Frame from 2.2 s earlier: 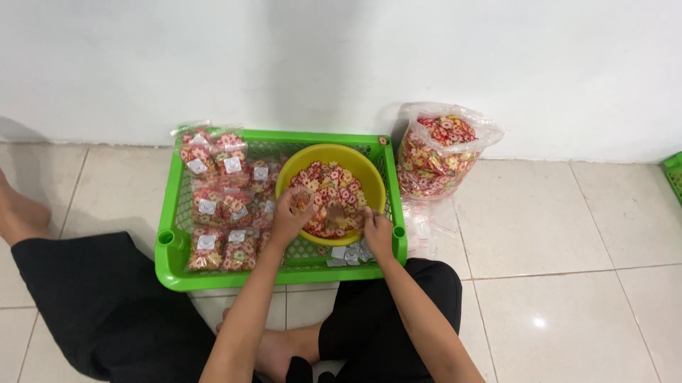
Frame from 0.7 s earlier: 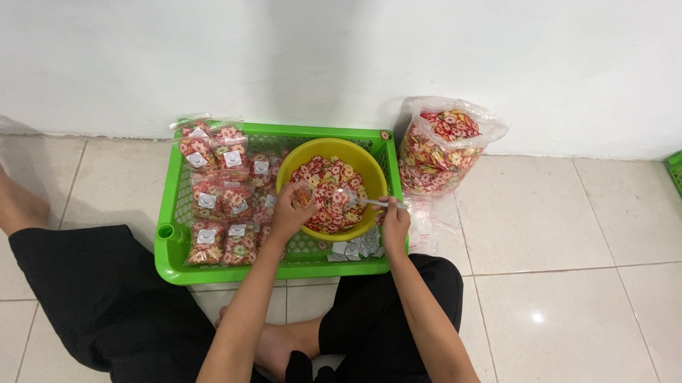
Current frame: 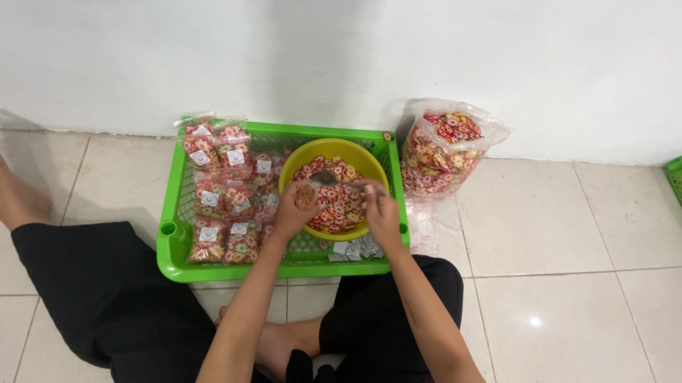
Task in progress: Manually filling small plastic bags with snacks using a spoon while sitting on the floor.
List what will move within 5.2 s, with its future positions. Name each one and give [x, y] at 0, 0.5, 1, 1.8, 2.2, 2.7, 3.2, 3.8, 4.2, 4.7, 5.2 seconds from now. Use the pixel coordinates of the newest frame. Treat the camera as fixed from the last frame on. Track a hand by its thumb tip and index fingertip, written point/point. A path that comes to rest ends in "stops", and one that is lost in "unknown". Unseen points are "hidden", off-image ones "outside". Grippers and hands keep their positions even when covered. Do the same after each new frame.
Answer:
metal spoon: [346, 184] [356, 211] [357, 211] [351, 216] [353, 188] [376, 201] [377, 199] [368, 216] [371, 199] [363, 213] [373, 193]
right hand: [368, 187]/[356, 185] [373, 207]/[362, 210] [383, 207]/[369, 209] [377, 210]/[362, 212] [380, 185]/[366, 186] [384, 202]/[384, 199] [383, 198]/[384, 196] [382, 207]/[372, 211] [389, 201]/[381, 201] [385, 205]/[371, 208] [398, 192]/[385, 193]

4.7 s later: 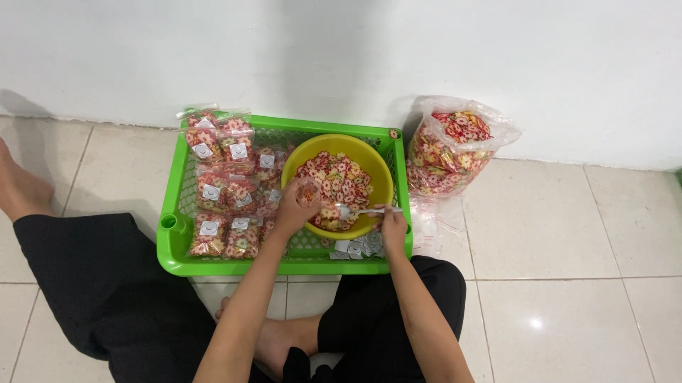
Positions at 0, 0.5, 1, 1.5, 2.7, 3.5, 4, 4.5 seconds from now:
metal spoon: [367, 212] [377, 192] [351, 192] [348, 182] [365, 215] [366, 203] [361, 179] [359, 214]
right hand: [389, 204]/[375, 206] [403, 192]/[390, 192] [372, 194]/[363, 193] [364, 194]/[358, 185] [390, 205]/[379, 209] [393, 201]/[379, 201] [382, 187]/[375, 180] [380, 205]/[367, 210]

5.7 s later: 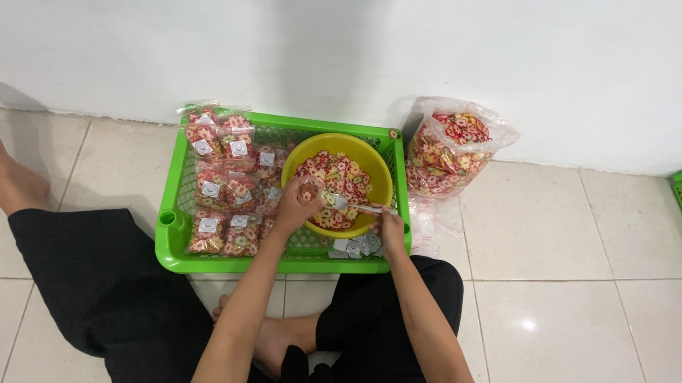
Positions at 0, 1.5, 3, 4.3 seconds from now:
right hand: [385, 205]/[372, 205] [387, 204]/[373, 207] [399, 203]/[385, 204] [393, 202]/[380, 201]

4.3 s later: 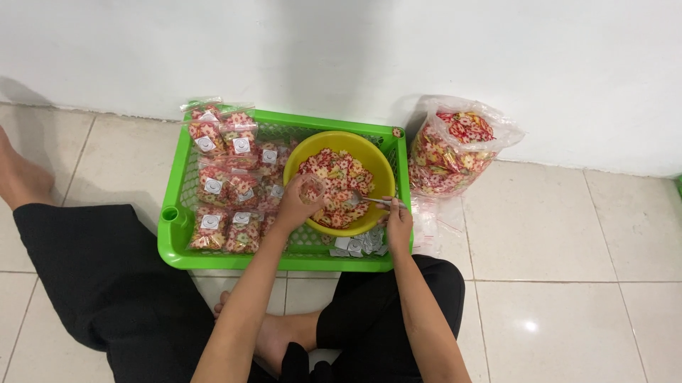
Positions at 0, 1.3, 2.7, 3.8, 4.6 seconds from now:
metal spoon: [374, 200] [352, 187] [372, 207] [356, 212] [365, 206]
right hand: [396, 200]/[383, 199] [378, 192]/[367, 189] [395, 203]/[382, 204] [380, 202]/[371, 206] [381, 203]/[373, 205]

